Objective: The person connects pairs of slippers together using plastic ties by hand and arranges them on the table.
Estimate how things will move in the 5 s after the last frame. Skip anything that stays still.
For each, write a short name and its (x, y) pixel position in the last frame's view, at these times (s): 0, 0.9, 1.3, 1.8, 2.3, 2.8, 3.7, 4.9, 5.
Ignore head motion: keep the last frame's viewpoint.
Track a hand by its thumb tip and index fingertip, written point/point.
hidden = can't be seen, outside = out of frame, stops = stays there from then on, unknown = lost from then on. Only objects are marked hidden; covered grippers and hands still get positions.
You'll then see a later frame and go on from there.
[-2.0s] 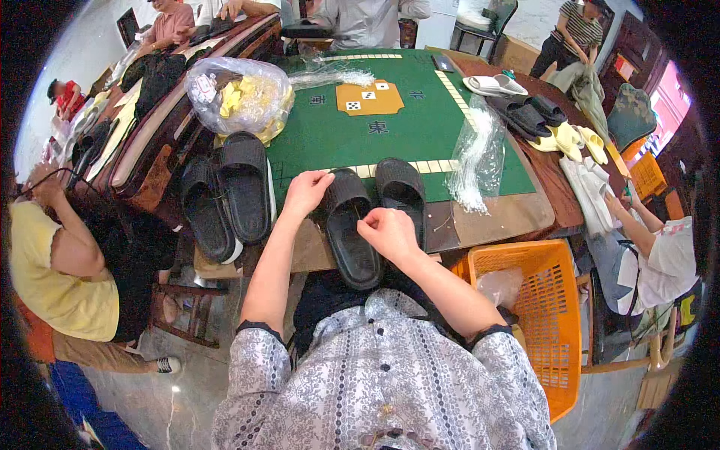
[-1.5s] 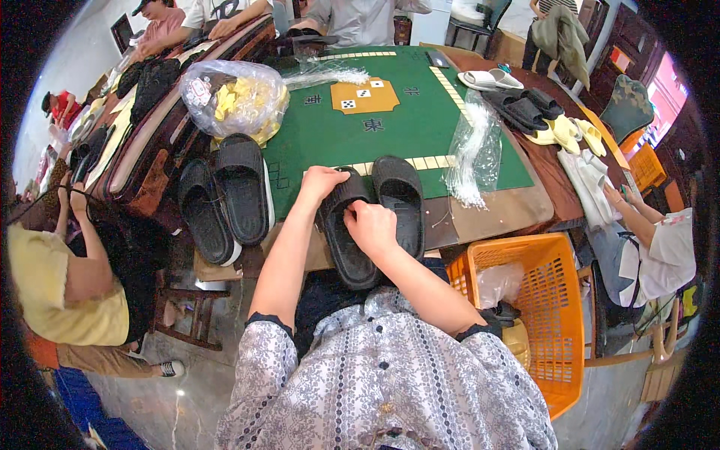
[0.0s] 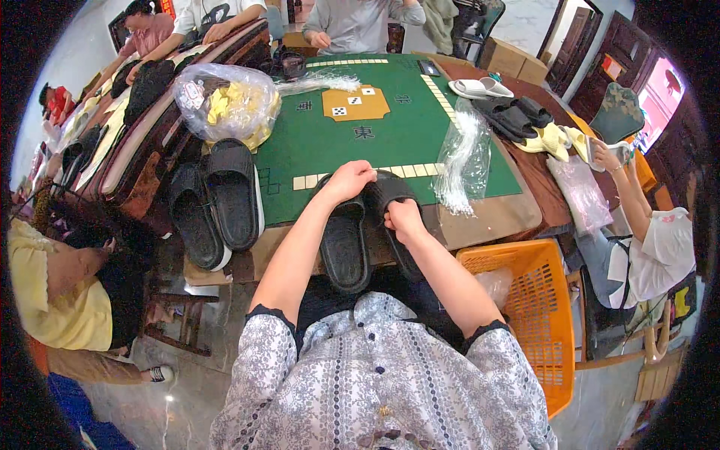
black slipper: (344, 236) (344, 236) (344, 236) (344, 236) (344, 236) (344, 236) (344, 236) (341, 250) (328, 252)
black slipper: (401, 223) (393, 240) (393, 240) (393, 240) (393, 240) (393, 240) (393, 240) (388, 241) (377, 243)
thin white plastic tie: (376, 180) (364, 173) (366, 170) (365, 165) (364, 170) (366, 170) (369, 174) hidden hidden
left hand: (374, 175)/(372, 178) (363, 165)/(366, 168) (363, 162)/(367, 165) (355, 163)/(360, 161) (360, 168)/(361, 163) (361, 170)/(361, 165) (364, 176)/(364, 174) (371, 223)/(366, 192) (357, 220)/(358, 193)
right hand: (387, 206)/(384, 208) (382, 226)/(378, 223) (365, 172)/(369, 172) (370, 170)/(370, 170) (368, 172)/(370, 176) (370, 172)/(372, 176) (371, 178)/(374, 180) (390, 172)/(389, 167) (386, 188)/(385, 185)

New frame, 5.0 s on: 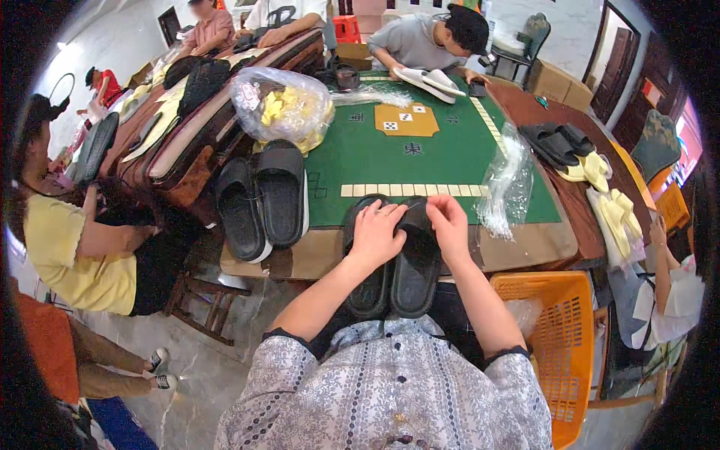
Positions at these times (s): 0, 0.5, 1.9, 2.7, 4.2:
black slipper: (368, 259) (243, 183) (242, 176) stops
black slipper: (415, 256) (288, 173) (317, 186) stops
black slipper: hidden hidden (498, 346) (577, 273) (389, 234)
black slipper: hidden hidden (505, 348) (609, 273) (438, 217)
left hand: (399, 231)/(402, 206) (260, 145)/(265, 116) (338, 241)/(347, 228) (440, 286)/(449, 238) (375, 173)/(365, 169)
right hand: (430, 204)/(429, 201) (445, 247)/(445, 244) (472, 338)/(474, 344) (539, 299)/(546, 288) (474, 213)/(479, 197)

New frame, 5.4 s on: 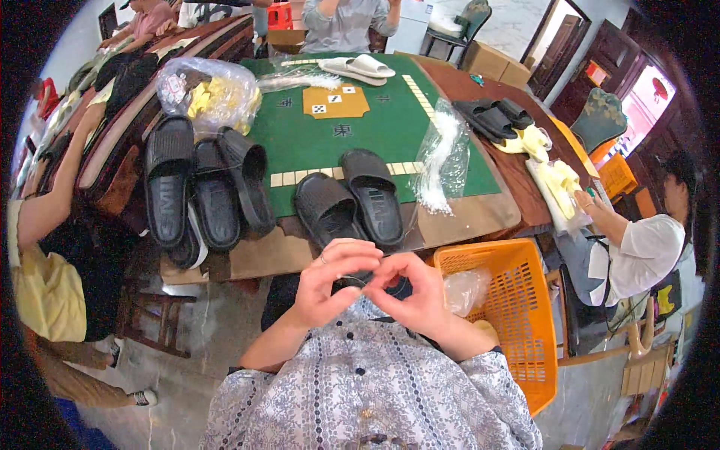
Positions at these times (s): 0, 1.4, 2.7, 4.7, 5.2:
black slipper: (330, 217) (333, 226) (342, 229) (334, 247) (334, 247)
thin white plastic tie: (360, 281) (328, 207) hidden (348, 166) (352, 163)
left hand: (361, 289)/(375, 266) (322, 182)/(317, 185) (322, 180)/(313, 182) (350, 157)/(347, 155) (348, 159)/(348, 155)
right hand: (368, 288)/(379, 271) (329, 208)/(338, 213) (469, 213)/(464, 218) (356, 170)/(364, 158) (352, 166)/(353, 168)

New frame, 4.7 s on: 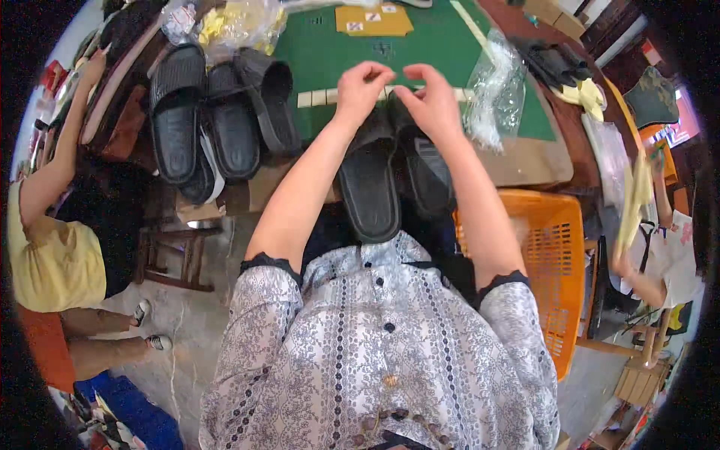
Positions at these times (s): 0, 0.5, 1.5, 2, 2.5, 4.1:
black slipper: (368, 178) (368, 178) (368, 178) (368, 178) (368, 178) (177, 66)
black slipper: (425, 160) (425, 160) (425, 160) (425, 160) (425, 160) (232, 24)
left hand: (393, 75)/(389, 73) (391, 78)/(391, 73) (389, 82)/(391, 77) (392, 82)/(395, 79) (393, 85)/(393, 85) (207, 16)/outside
right hand: (400, 89)/(411, 77) (395, 86)/(396, 88) (397, 89)/(399, 92) (400, 87)/(403, 89) (401, 90)/(402, 92) (456, 116)/(456, 114)

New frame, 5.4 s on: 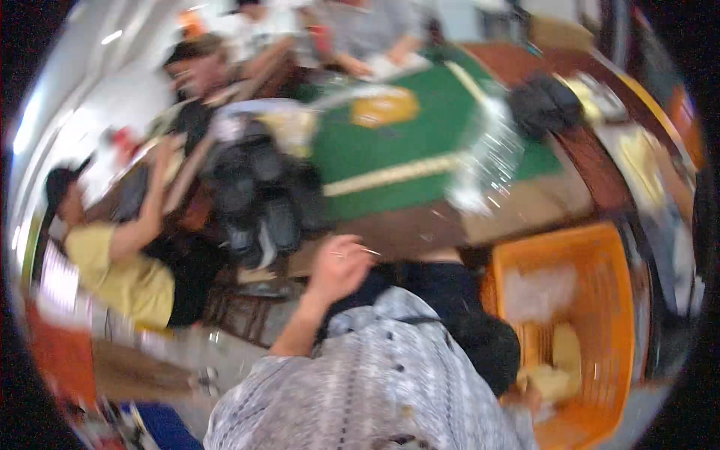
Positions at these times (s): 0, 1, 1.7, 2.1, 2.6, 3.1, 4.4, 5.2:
pale yellow slipper: (549, 382) (591, 313) (371, 210) (359, 217) (370, 216) (367, 224) (347, 212) (359, 217)
pale yellow slipper: (556, 377) (595, 315) (363, 232) (342, 245) (362, 240) (386, 223) stops
left hand: (366, 261)/(366, 259) (383, 265)/(383, 258) (370, 207)/(353, 194) (379, 191)/(356, 186) (383, 193)/(356, 177) (374, 200)/(356, 175) (391, 211)/(386, 191) (408, 225)/(402, 209)
right hand: (521, 384)/(528, 376) (554, 275)/(540, 260) (417, 235)/(413, 216) (379, 233)/(382, 208) (390, 246)/(394, 225) (448, 199)/(447, 196) (438, 246)/(438, 243) (575, 356)/(564, 366)

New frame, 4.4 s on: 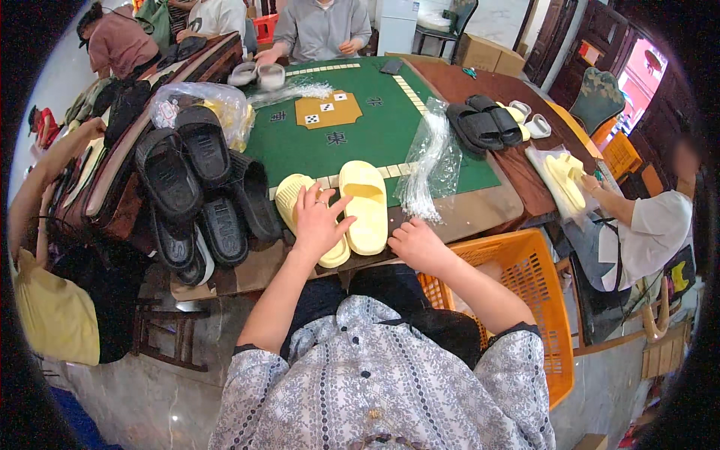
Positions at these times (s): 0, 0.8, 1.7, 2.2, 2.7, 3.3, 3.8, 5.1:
pale yellow slipper: (312, 219) (323, 224) (327, 239) (332, 234) (333, 239) (337, 238) (339, 238) (338, 248)
pale yellow slipper: (363, 207) (363, 207) (363, 207) (363, 207) (363, 207) (363, 207) (363, 207) (381, 234)
thin white plastic tie: hidden hidden (355, 242) (346, 230) (328, 219) hidden hidden (367, 206)
left hand: (354, 217)/(349, 199) (370, 231)/(364, 216) (344, 234)/(341, 234) (298, 198)/(294, 188) (320, 193)/(319, 195) (311, 186)/(309, 181) (310, 186)/(309, 180) (373, 191)/(368, 191)
right hand: (400, 250)/(400, 247) (558, 314)/(551, 324) (366, 255)/(371, 252) (348, 239)/(354, 239) (328, 220)/(336, 224) (410, 248)/(412, 249) (463, 222)/(459, 224) (370, 215)/(366, 216)

